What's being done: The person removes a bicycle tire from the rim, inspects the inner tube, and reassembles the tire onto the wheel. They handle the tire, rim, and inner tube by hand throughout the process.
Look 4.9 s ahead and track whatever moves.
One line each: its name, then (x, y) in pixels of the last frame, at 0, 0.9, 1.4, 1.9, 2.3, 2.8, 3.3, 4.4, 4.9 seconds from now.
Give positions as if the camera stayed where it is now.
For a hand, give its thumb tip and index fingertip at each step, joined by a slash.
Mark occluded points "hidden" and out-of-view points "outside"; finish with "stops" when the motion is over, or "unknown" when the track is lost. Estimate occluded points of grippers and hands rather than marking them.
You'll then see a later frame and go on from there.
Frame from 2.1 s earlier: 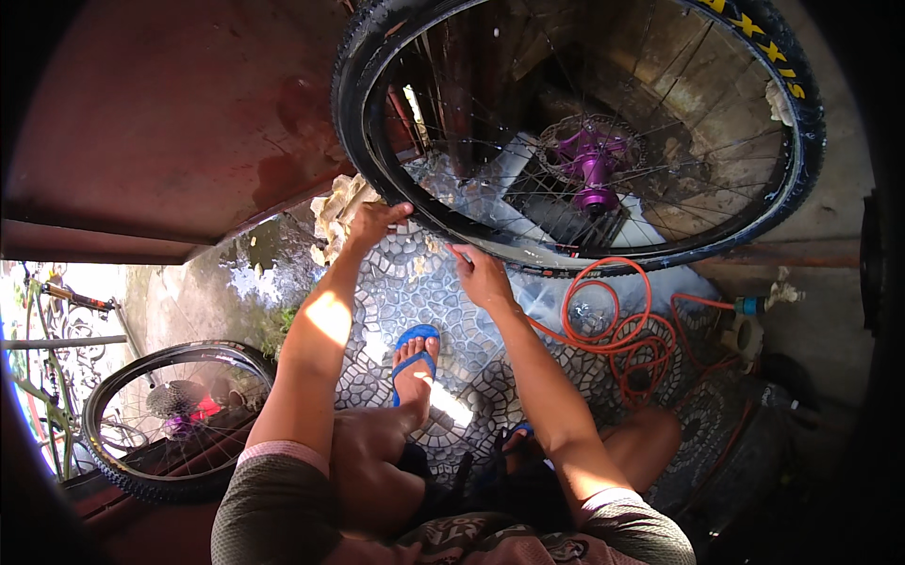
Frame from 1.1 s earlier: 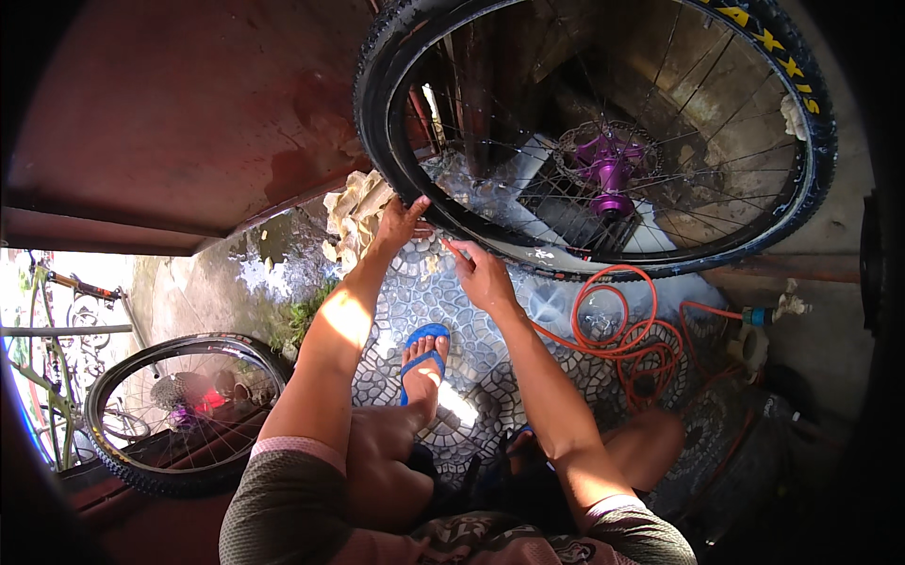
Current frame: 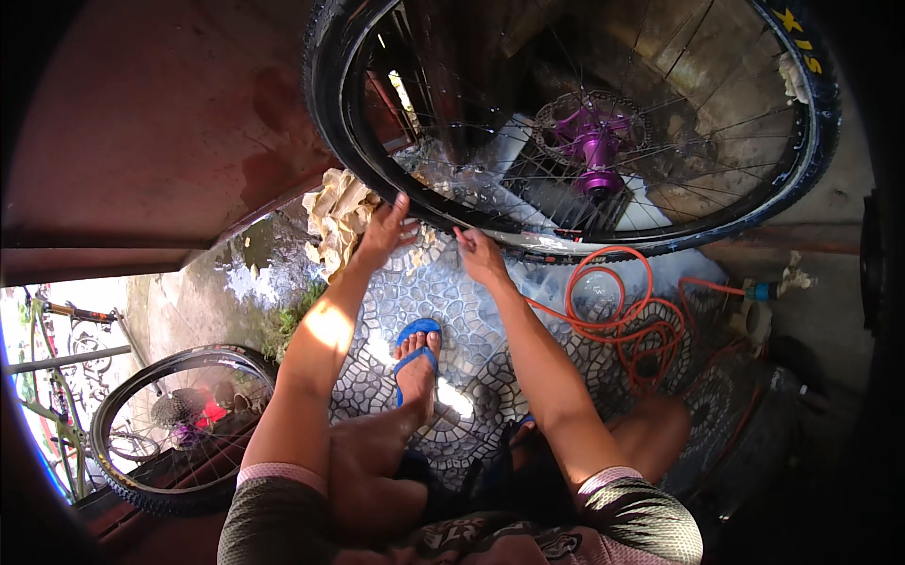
bicycle wheel with purple hub and Maxxis tire: (594, 137) (618, 139) (586, 141) stops
orange water hose: (626, 322) (638, 348) (624, 332) (612, 337) (615, 336) (608, 337) (613, 340) (628, 337) (628, 336)
left hand: (404, 198)/(406, 205) (490, 251)/(487, 241) (483, 266)/(485, 265) (479, 268)/(477, 267) (479, 266)/(485, 264) (486, 266)/(490, 265) (484, 265)/(488, 263) (416, 238)/(404, 252) (396, 230)/(390, 211)
right hand: (458, 243)/(459, 241) (496, 241)/(503, 240) (571, 255)/(572, 256) (600, 249)/(620, 254) (537, 267)/(546, 267) (608, 252)/(630, 255) (652, 246)/(678, 240) (540, 264)/(546, 264) (458, 251)/(453, 244)

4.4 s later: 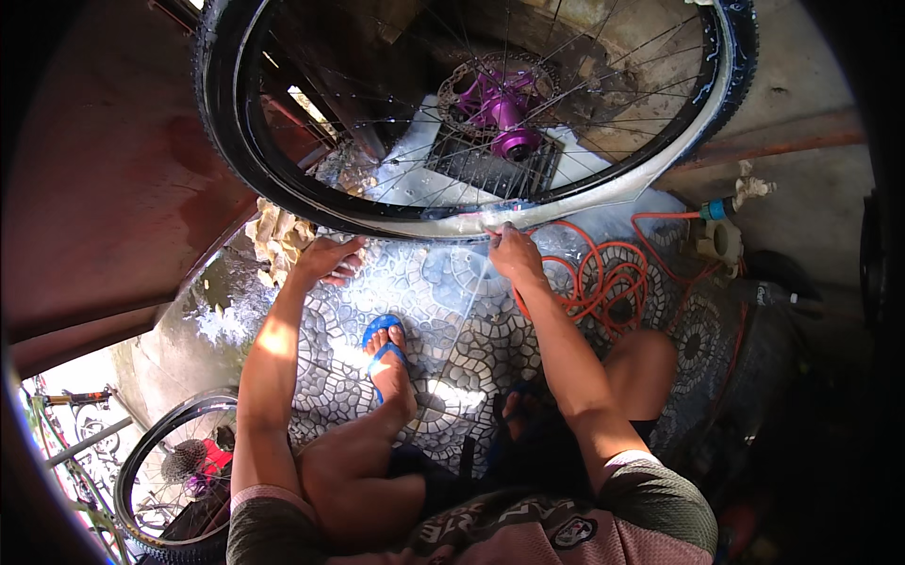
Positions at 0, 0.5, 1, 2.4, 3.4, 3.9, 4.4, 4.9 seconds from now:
orange water hose: (594, 290) (588, 288) (578, 289) (571, 279) stops
left hand: (361, 236)/(356, 252) (341, 232)/(334, 216) (342, 237)/(336, 217) (312, 225)/(304, 203) (311, 222)/(296, 196) (311, 222)/(294, 197) stops
right hand: (490, 235)/(497, 235) (405, 240)/(400, 234) (388, 236)/(382, 231) (345, 212)/(316, 205) (338, 215)/(323, 210) (350, 225)/(333, 219) (373, 226)/(353, 217) (370, 224)/(338, 222)

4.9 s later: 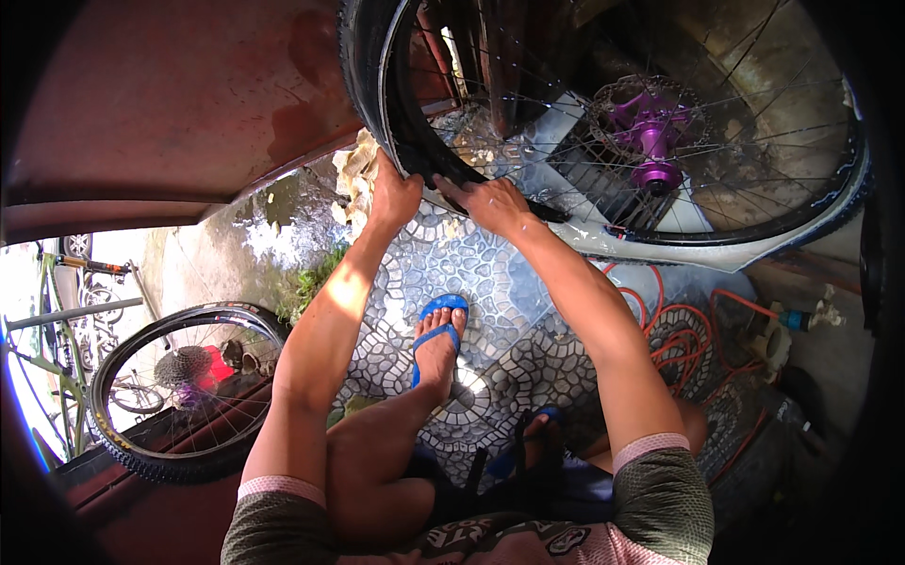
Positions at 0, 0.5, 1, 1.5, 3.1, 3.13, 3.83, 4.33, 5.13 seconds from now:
left hand: (415, 175)/(396, 144) (416, 173)/(397, 140) (415, 175)/(394, 141) (419, 172)/(396, 140) (420, 171)/(396, 138) (418, 171)/(393, 136) (416, 170)/(395, 139) (420, 167)/(399, 138) (480, 214)/(472, 212)
right hand: (473, 197)/(440, 183) (455, 197)/(448, 189) (460, 197)/(454, 187) (485, 198)/(447, 182) (471, 199)/(458, 195) (472, 200)/(458, 196) (478, 203)/(466, 193) (522, 228)/(519, 222) (495, 213)/(479, 204)

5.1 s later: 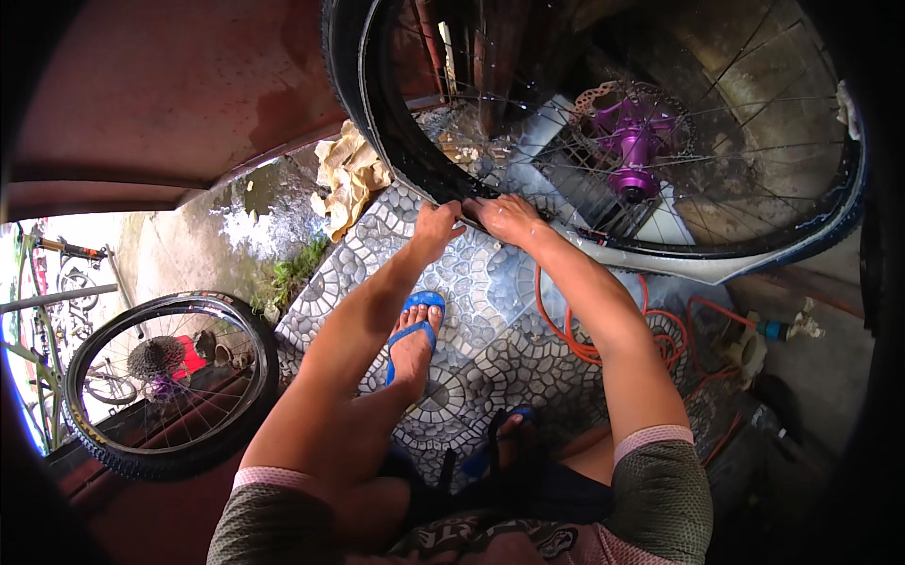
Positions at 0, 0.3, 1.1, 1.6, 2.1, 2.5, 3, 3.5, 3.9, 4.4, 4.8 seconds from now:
orange water hose: (653, 339) (653, 339) (653, 339) (653, 339) (653, 339) (653, 339) (653, 339) (653, 339) (645, 342) (618, 353) (623, 360)
left hand: (466, 213)/(457, 211) (475, 228)/(461, 221) (455, 213)/(451, 206) (457, 213)/(456, 211) (459, 214)/(459, 205) (456, 215)/(456, 203) (460, 214)/(458, 200) (430, 217)/(406, 195) (399, 73)/(349, 54) (367, 121)/(344, 76) (371, 124)/(346, 77)
right hand: (481, 213)/(465, 204) (484, 217)/(474, 211) (497, 219)/(471, 205) (491, 220)/(475, 212) (490, 222)/(472, 214) (487, 222)/(476, 218) (506, 227)/(500, 224) (520, 269)/(540, 246) (550, 263)/(554, 258) (409, 162)/(416, 170) (418, 169)/(424, 177)

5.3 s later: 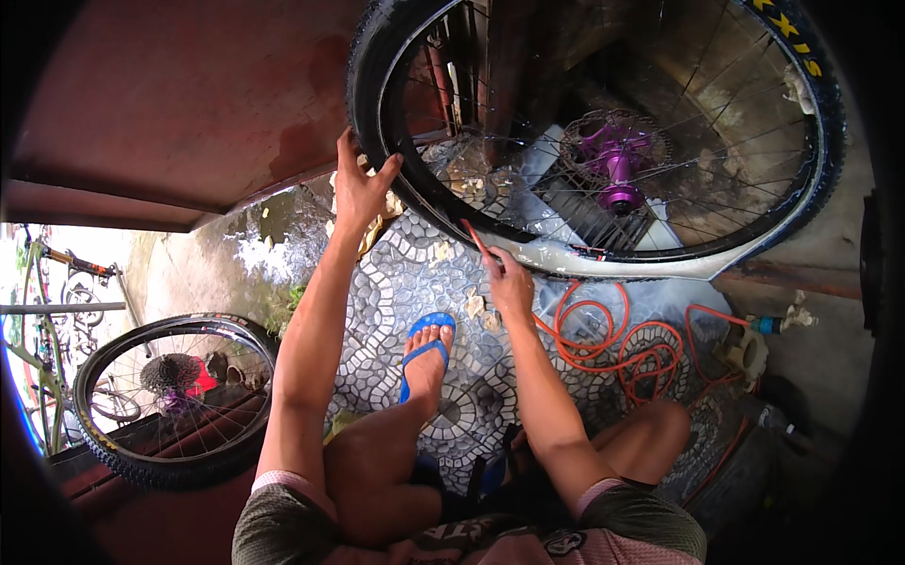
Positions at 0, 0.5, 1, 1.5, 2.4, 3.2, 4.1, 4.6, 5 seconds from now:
orange water hose: (622, 350) (612, 370) (589, 363) (589, 361) (587, 360) (583, 362) stops
right hand: (487, 260)/(495, 255) (457, 212)/(450, 209) (471, 229)/(476, 233) (474, 245)/(472, 248) (461, 234)/(458, 232) (455, 223)/(448, 220) (448, 215)/(441, 222) (452, 212)/(440, 216) (442, 201)/(429, 206)

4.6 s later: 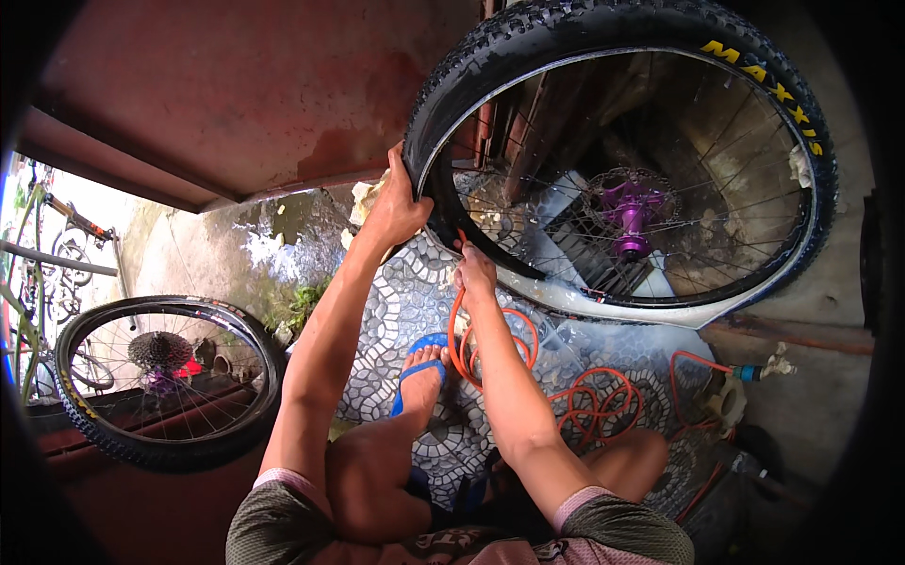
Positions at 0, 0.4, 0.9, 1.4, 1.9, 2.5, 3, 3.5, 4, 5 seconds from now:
left hand: (421, 198)/(400, 143) (417, 197)/(395, 146) (417, 204)/(394, 153) (423, 198)/(404, 142) (414, 205)/(391, 151) (410, 196)/(392, 142) (407, 199)/(385, 147) (400, 199)/(391, 152) (397, 175)/(397, 152) (391, 173)/(395, 158)
right hand: (463, 242)/(450, 244) (455, 230)/(442, 233) (446, 220)/(434, 222) (463, 240)/(458, 239) (443, 217)/(435, 213) (447, 202)/(435, 207) (441, 208)/(431, 209) (456, 247)/(454, 253) (449, 241)/(441, 238) (440, 235)/(434, 232)

